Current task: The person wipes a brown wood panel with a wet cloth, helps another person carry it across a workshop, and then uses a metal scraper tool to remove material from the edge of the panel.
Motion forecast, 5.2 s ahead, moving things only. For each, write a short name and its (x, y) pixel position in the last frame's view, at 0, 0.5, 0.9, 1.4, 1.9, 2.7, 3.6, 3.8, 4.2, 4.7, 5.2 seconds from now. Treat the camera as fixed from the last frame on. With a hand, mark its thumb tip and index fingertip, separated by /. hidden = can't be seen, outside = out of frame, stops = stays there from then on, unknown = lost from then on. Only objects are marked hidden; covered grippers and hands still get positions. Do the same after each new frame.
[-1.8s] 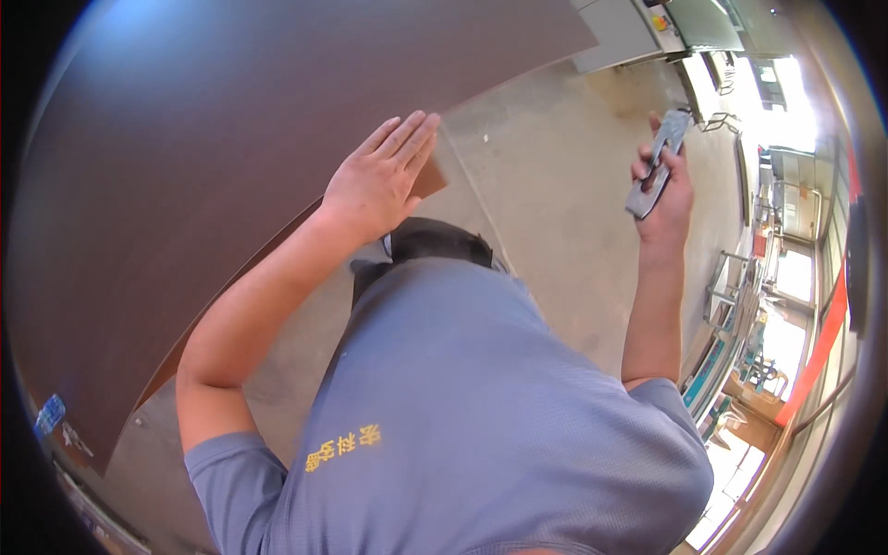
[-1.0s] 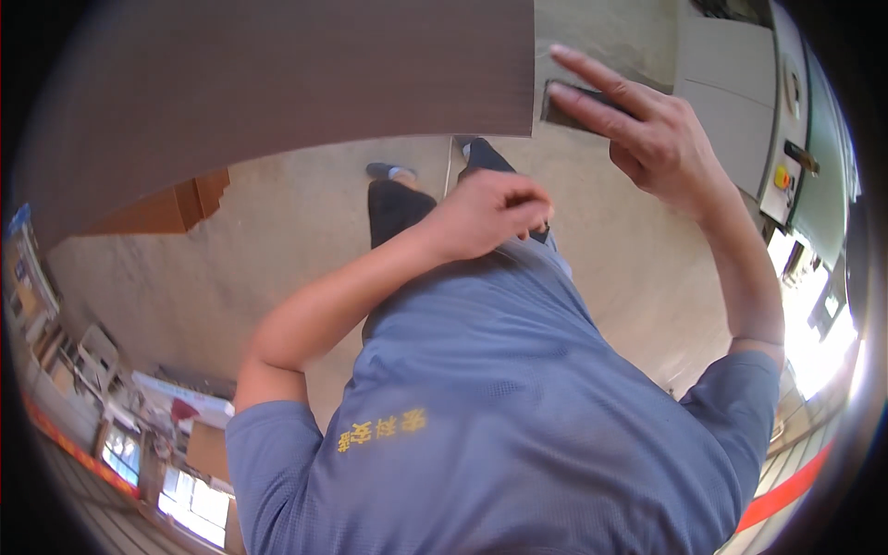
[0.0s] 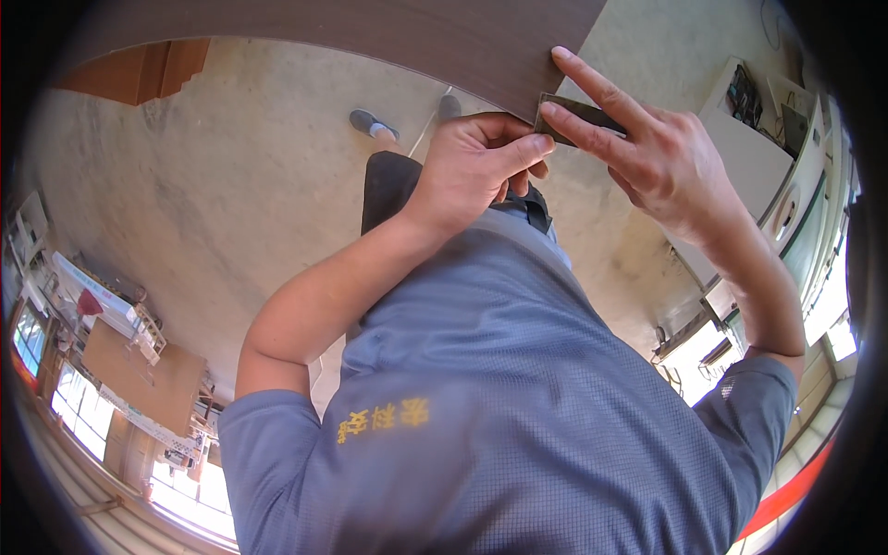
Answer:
flat metal scraper blade: (584, 121) (571, 117) (569, 115) (543, 92) (471, 49) outside (149, 17) (141, 21) outside outside (159, 45)
left hand: (547, 138)/(550, 150) (528, 133)/(534, 141) (527, 132)/(533, 140) (504, 112)/(511, 116) (431, 75)/(447, 81) (232, 27)/(248, 27) (139, 37)/(153, 34) (130, 45)/(146, 42) (108, 31)/(142, 53) (169, 28)/(188, 55) (80, 63)/(97, 68)
right hand: (622, 149)/(554, 110) (609, 144)/(539, 104) (609, 142)/(539, 104) (591, 120)/(513, 84) (515, 77)/(431, 45) outside/(223, 7) (174, 7)/(134, 27) (166, 7)/(127, 28) unknown

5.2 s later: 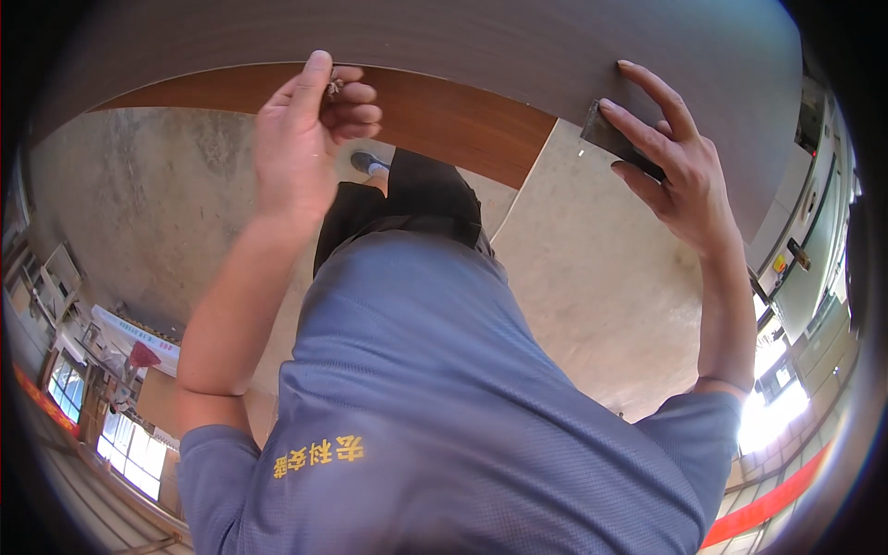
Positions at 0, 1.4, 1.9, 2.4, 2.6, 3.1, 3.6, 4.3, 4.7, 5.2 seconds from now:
flat metal scraper blade: (623, 143) (589, 102) (551, 75) (437, 37) (396, 30) (252, 34) (176, 45) (111, 79) (91, 89) (75, 99)
left hand: (317, 52)/(354, 79) (564, 103)/(576, 114) (520, 77)/(541, 93) (403, 44)/(436, 57) (363, 43)/(398, 53) (235, 47)/(263, 49) (165, 59)/(188, 56) (104, 89)/(120, 86) (90, 99)/(100, 98) (74, 108)/(81, 107)
right hand: (628, 162)/(605, 111) (605, 120)/(564, 67) (576, 95)/(524, 42) (476, 51)/(402, 11) (435, 42)/(362, 10) (273, 37)/(230, 21) (185, 46)/(162, 39) (115, 78)/(105, 72) (91, 95)/(86, 87) (75, 103)/(72, 95)

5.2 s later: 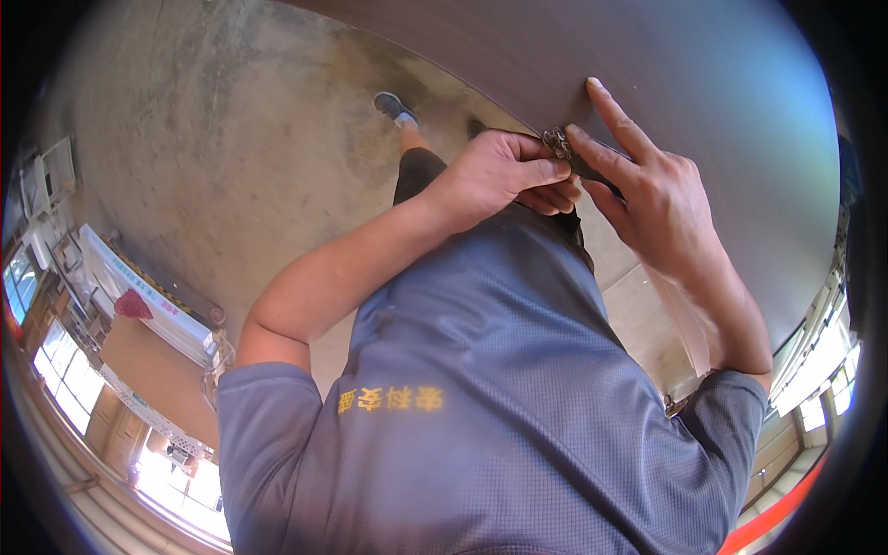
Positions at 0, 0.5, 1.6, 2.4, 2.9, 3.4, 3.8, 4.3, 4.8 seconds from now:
flat metal scraper blade: (594, 166) (506, 97) outside outside hidden hidden hidden hidden hidden
left hand: (565, 161)/(574, 177) (457, 83)/(480, 102) unknown
right hand: (600, 185)/(581, 137) (495, 102)/(466, 54) (277, 5)/outside (193, 1)/outside unknown

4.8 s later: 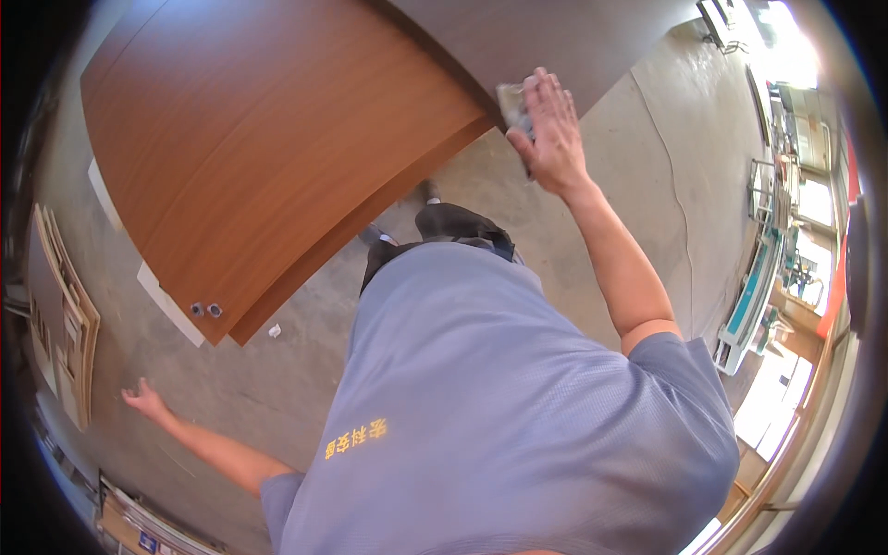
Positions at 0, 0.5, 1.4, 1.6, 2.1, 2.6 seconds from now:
crumpled beige cloth: (516, 117) (539, 92) (673, 53) (652, 42) (600, 41) outside
clear plastic bottle with blue label: outside outside (623, 33) (622, 37) (612, 37) outside
left hand: (140, 376)/(123, 390) (419, 6)/outside (585, 50)/(606, 3) (580, 54)/(605, 10) (577, 34)/(606, 12) (560, 14)/outside
right hand: (529, 106)/(547, 73) (532, 114)/(559, 72) (672, 34)/(665, 40) (661, 27)/(644, 27) (611, 29)/(592, 21) outside

